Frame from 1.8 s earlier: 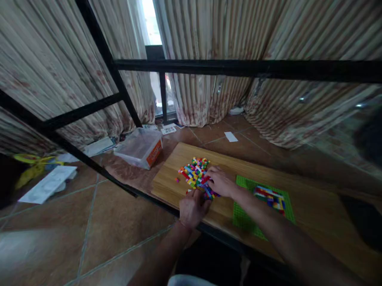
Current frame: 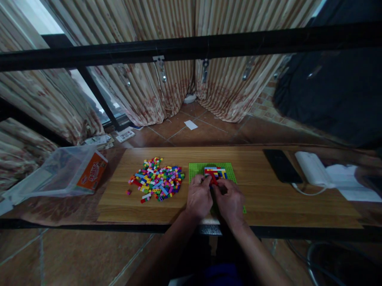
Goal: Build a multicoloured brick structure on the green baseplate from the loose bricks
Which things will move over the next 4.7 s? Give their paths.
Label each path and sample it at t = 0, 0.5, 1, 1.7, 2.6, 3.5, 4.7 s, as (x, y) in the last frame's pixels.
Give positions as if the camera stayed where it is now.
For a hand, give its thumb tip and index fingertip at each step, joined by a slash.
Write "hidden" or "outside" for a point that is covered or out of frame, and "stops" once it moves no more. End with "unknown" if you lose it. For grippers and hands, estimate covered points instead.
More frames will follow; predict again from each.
long red brick: (214, 180) (212, 179) (211, 181) (206, 185) hidden hidden hidden
left hand: (210, 187)/(213, 177) (209, 187)/(212, 176) (211, 188)/(213, 176) (192, 197)/(195, 185) (146, 203)/(149, 194) (161, 202)/(154, 192) (150, 205)/(152, 197)
right hand: (216, 185)/(215, 184) (216, 186)/(212, 179) (215, 186)/(212, 179) (209, 192)/(209, 185) (166, 196)/(163, 191) (172, 193)/(170, 192) (155, 185)/(152, 182)

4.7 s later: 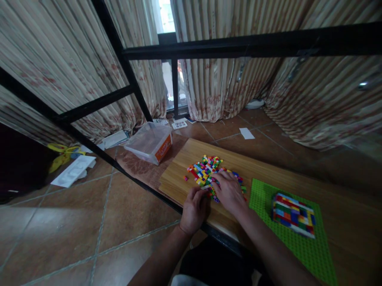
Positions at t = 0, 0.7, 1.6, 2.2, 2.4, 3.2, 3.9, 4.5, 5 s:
long white brick: hidden hidden hidden hidden (212, 170) (214, 176) (222, 222) (235, 198) (226, 180)
left hand: (204, 198)/(209, 192) (205, 198)/(209, 193) (206, 198)/(209, 192) (205, 197)/(208, 192) (205, 197)/(209, 192) (206, 189)/(204, 182) (227, 219)/(223, 223) (217, 189)/(218, 190) (212, 178)/(217, 177)
right hand: (213, 182)/(210, 176) (214, 171)/(209, 169) (212, 169)/(211, 170) (214, 171)/(211, 171) (216, 172)/(214, 172) (223, 180)/(218, 179) (224, 227)/(220, 224) (237, 205)/(233, 198) (228, 185)/(226, 184)

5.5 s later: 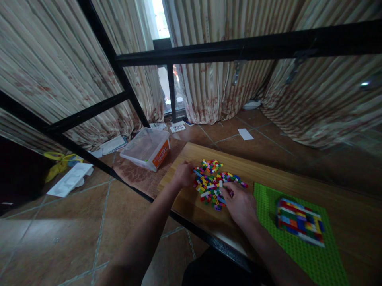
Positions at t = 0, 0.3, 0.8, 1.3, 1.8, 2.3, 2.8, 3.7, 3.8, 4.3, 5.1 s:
long light blue brick: (198, 173) (198, 173) (196, 172) (201, 169) (236, 204) (290, 239) (321, 253) (312, 229) stops
red-orange brick: (192, 170) (193, 171) (190, 174) (194, 173) (197, 171) (193, 172) (193, 172) (198, 172) (197, 173) (192, 181) (192, 181)
left hand: (195, 174)/(195, 172) (193, 175)/(195, 170) (187, 178)/(193, 170) (189, 179)/(195, 172) (197, 175)/(200, 173) (197, 173)/(198, 172) (200, 173)/(199, 172) (211, 174)/(208, 171) (230, 182)/(228, 178) (299, 223)/(302, 224) (298, 222)/(300, 230)
right hand: (224, 187)/(222, 187) (206, 177)/(205, 178) (200, 175)/(199, 175) (203, 172)/(203, 174) (241, 206)/(235, 199) (302, 247)/(285, 229) (338, 267)/(321, 260) (327, 237)/(318, 231) (325, 235)/(317, 231) (326, 232)/(323, 231) (326, 230)/(320, 232)

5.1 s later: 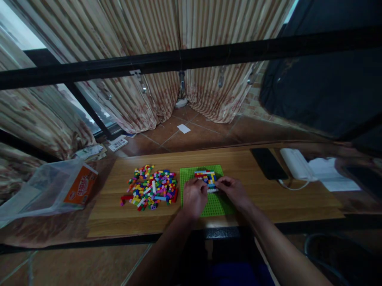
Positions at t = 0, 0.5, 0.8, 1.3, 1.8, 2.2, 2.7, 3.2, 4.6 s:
small yellow brick: hidden hidden hidden hidden (170, 203) (178, 203) (220, 182) (217, 181) (216, 179)
left hand: (205, 186)/(208, 191) (193, 229)/(198, 224) (164, 231)/(168, 226) (158, 227)/(162, 222) (158, 226)/(162, 221) (159, 223)/(163, 217) (160, 218)/(163, 212) stops
right hand: (214, 183)/(217, 186) (224, 197)/(225, 203) (184, 218)/(182, 219) (169, 207)/(170, 205) (170, 205)/(170, 207) (178, 203)/(176, 205) (221, 182)/(219, 183) (219, 184)/(215, 184) (215, 179)/(215, 181)

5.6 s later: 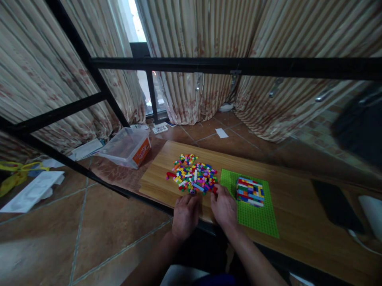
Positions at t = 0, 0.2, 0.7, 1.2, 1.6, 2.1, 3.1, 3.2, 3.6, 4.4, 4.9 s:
long red brick: (215, 191) (216, 192) (244, 206) (254, 198) (255, 196) (250, 196) (254, 197) stops
right hand: (213, 192)/(211, 185) (220, 198)/(218, 188) (252, 213)/(246, 206) (263, 200)/(254, 196) (261, 200)/(260, 194) (257, 192)/(259, 190) (232, 201)/(228, 198) (222, 198)/(216, 195) (213, 188)/(208, 188) (259, 191)/(255, 189) (251, 188)/(250, 188)

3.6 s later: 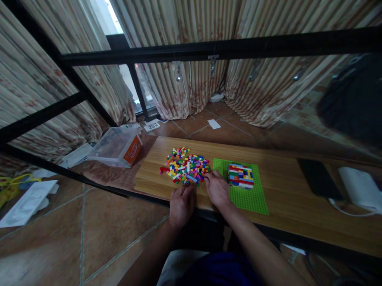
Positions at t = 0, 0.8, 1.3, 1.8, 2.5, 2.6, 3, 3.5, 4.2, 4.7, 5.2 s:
right hand: (206, 178)/(202, 179) (248, 175)/(246, 174) (242, 174)/(241, 173) (242, 174)/(243, 173) (262, 179)/(261, 179) (260, 181)/(258, 180) (208, 183)/(205, 183) (207, 181)/(203, 182) (240, 173)/(239, 174) (243, 173)/(245, 173) (242, 173)/(245, 173)

